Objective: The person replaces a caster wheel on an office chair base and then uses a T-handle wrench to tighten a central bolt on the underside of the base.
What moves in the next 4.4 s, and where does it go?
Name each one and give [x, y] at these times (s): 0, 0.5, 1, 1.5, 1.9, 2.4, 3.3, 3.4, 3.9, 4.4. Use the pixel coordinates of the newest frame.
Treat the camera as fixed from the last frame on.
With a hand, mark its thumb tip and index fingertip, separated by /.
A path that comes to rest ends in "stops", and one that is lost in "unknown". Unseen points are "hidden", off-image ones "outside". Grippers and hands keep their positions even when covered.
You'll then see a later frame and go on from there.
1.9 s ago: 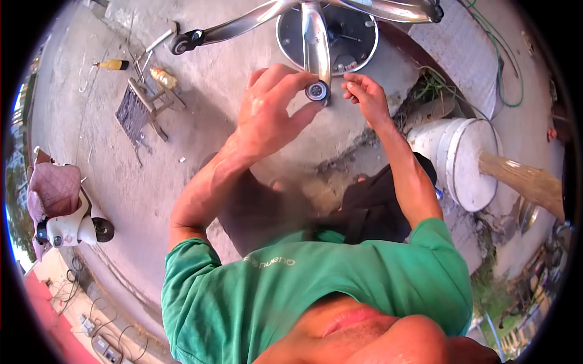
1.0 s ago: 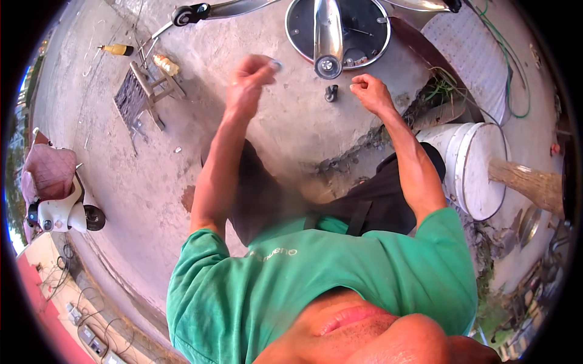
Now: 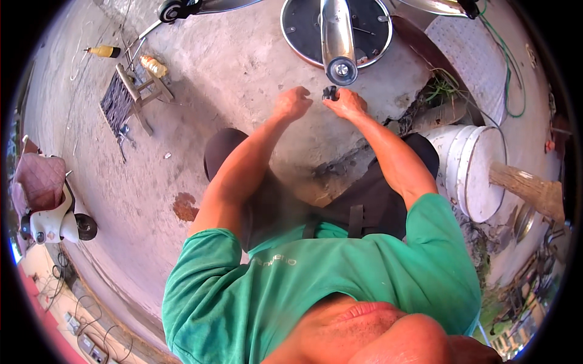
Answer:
black caster wheel with grey tread: [330, 93] [325, 104] [346, 112] [379, 71] [353, 69] [357, 67] [353, 60] [351, 57] [354, 52] [358, 53]
left hand: [310, 101]/[307, 94] [317, 100]/[312, 99] [333, 110]/[333, 117] [317, 47]/[323, 39] [318, 50]/[327, 47] [335, 64]/[345, 56] [343, 70]/[351, 57] [344, 74]/[351, 57] [350, 83]/[343, 55] [350, 90]/[346, 57]
right hand: [328, 103]/[338, 97] [330, 107]/[338, 100] [351, 116]/[353, 102] [398, 87]/[401, 44] [378, 79]/[375, 45] [379, 81]/[369, 47] [375, 74]/[364, 36] [387, 71]/[364, 36] [402, 73]/[363, 32] [402, 85]/[366, 35]

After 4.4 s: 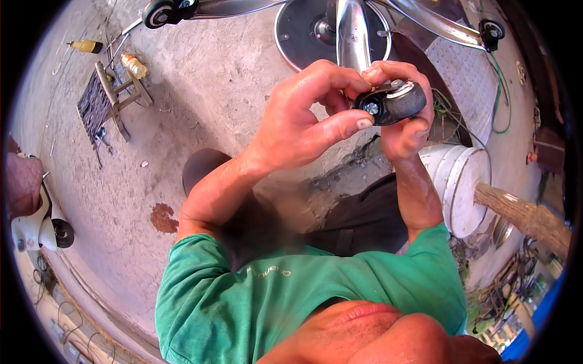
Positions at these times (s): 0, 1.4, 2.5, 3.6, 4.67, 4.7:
black caster wheel with grey tread: [392, 102] [383, 96] stops
small silver washer: [292, 121] [292, 121] [292, 121] [308, 101] [357, 109] [358, 108]
left hand: [360, 125]/[359, 87] [359, 120]/[362, 85] [289, 107]/[285, 101] [309, 100]/[305, 98] [345, 100]/[346, 87] [343, 99]/[345, 87]
right hand: [421, 132]/[384, 65] [376, 127]/[370, 73] [374, 121]/[384, 65] [380, 121]/[381, 65] [377, 123]/[375, 69] [375, 122]/[372, 69]

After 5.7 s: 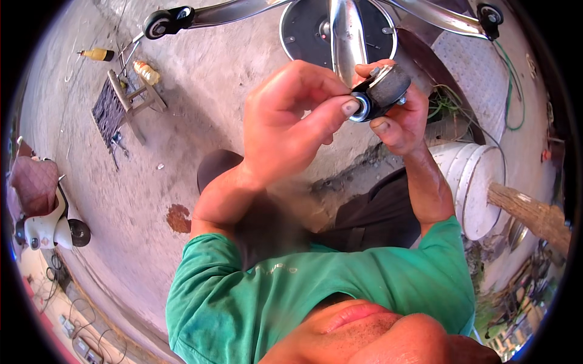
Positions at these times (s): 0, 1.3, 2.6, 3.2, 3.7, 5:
black caster wheel with grey tread: [381, 92] [371, 87] [371, 88] [368, 88] stops
small silver washer: [359, 106] hidden [351, 99] stops
left hand: [344, 102]/[337, 94] [336, 110]/[342, 95] [333, 121]/[349, 99] [334, 117]/[349, 99] [333, 122]/[345, 98] [343, 115]/[341, 103]
right hand: [368, 123]/[361, 70] [354, 123]/[355, 71] [357, 122]/[352, 68] [353, 124]/[356, 63] [353, 126]/[353, 69] [346, 122]/[359, 71]

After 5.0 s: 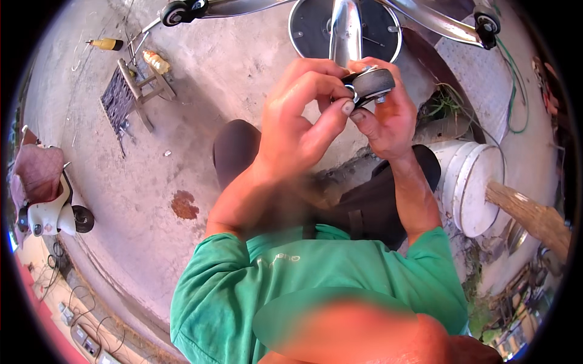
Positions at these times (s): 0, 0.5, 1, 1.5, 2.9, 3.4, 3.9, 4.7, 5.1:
black caster wheel with grey tread: [367, 86] [380, 95] [387, 91] [393, 90] [416, 86] [402, 83] [403, 89] [409, 88] [405, 83]
small silver washer: [350, 94] [360, 101] [364, 100] [372, 101] [401, 100] [388, 96] [388, 101] [396, 98] [394, 96]
left hand: [345, 107]/[343, 96] [350, 108]/[350, 85] [356, 101]/[358, 89] [369, 103]/[368, 85] [386, 101]/[384, 84] [381, 96]/[379, 86] [382, 96]/[383, 86] [386, 100]/[383, 85] [383, 100]/[377, 83]
right hand: [348, 114]/[361, 69] [365, 116]/[358, 91] [366, 112]/[361, 91] [381, 107]/[374, 90] [410, 99]/[399, 90] [395, 99]/[386, 97] [389, 108]/[385, 92] [398, 103]/[393, 72] [401, 98]/[393, 80]

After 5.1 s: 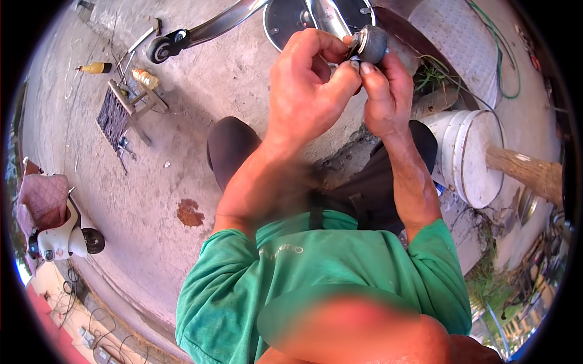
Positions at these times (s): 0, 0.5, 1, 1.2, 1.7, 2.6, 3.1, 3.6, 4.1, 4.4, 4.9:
black caster wheel with grey tread: [367, 47] [372, 52] [365, 51] [363, 52] [366, 53] [363, 58] [420, 79] [427, 107] [378, 86] [378, 79] [404, 55]
small silver washer: [355, 61] [358, 63] [359, 67] [357, 66] [361, 70] [342, 67] stops
claw hammer with metal handle: [145, 37] [145, 37] [145, 37] [145, 37] [145, 37] hidden hidden hidden [179, 51] [208, 62] [196, 71]
left hand: [347, 68]/[340, 53] [347, 62]/[346, 52] [347, 64]/[341, 50] [337, 67]/[334, 50] [334, 83]/[348, 60] [158, 153]/[157, 146] [171, 64]/[171, 65] [167, 35]/[162, 32] [203, 59]/[204, 54] [208, 67]/[207, 54] [195, 71]/[193, 65]
right hand: [365, 63]/[355, 47] [363, 73]/[350, 47] [354, 84]/[347, 51] [352, 83]/[346, 50] [354, 84]/[350, 44] [357, 85]/[347, 45] [422, 112]/[405, 70] [432, 121]/[419, 87] [376, 115]/[363, 71] [373, 104]/[361, 65] [407, 87]/[394, 50]

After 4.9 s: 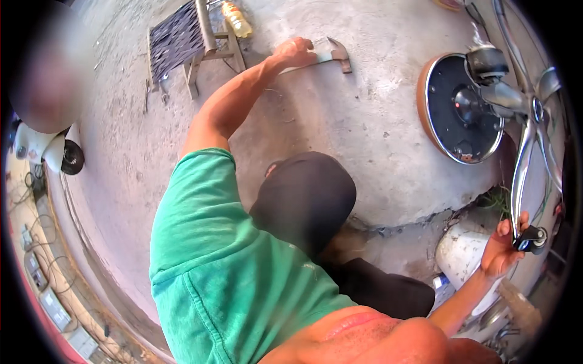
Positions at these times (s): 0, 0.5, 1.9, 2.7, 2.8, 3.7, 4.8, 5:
black caster wheel with grey tread: [530, 238] [525, 265] [514, 276] [516, 246] [515, 231] [515, 203] stops
steel T-handle wrench: outside outside outside outside outside [371, 141] [461, 166] [459, 167]
left hand: [313, 56]/[311, 47] outside/[257, 3] [243, 3]/[240, 1] outside outside [325, 144]/[322, 147] [375, 192]/[391, 156] [365, 198]/[387, 162]
right hand: [521, 263]/[525, 223] [514, 285]/[522, 248] [503, 293]/[509, 265] [508, 262]/[516, 216] [505, 250]/[515, 207] [507, 223]/[507, 194] [507, 220]/[507, 192] [508, 218]/[507, 192]

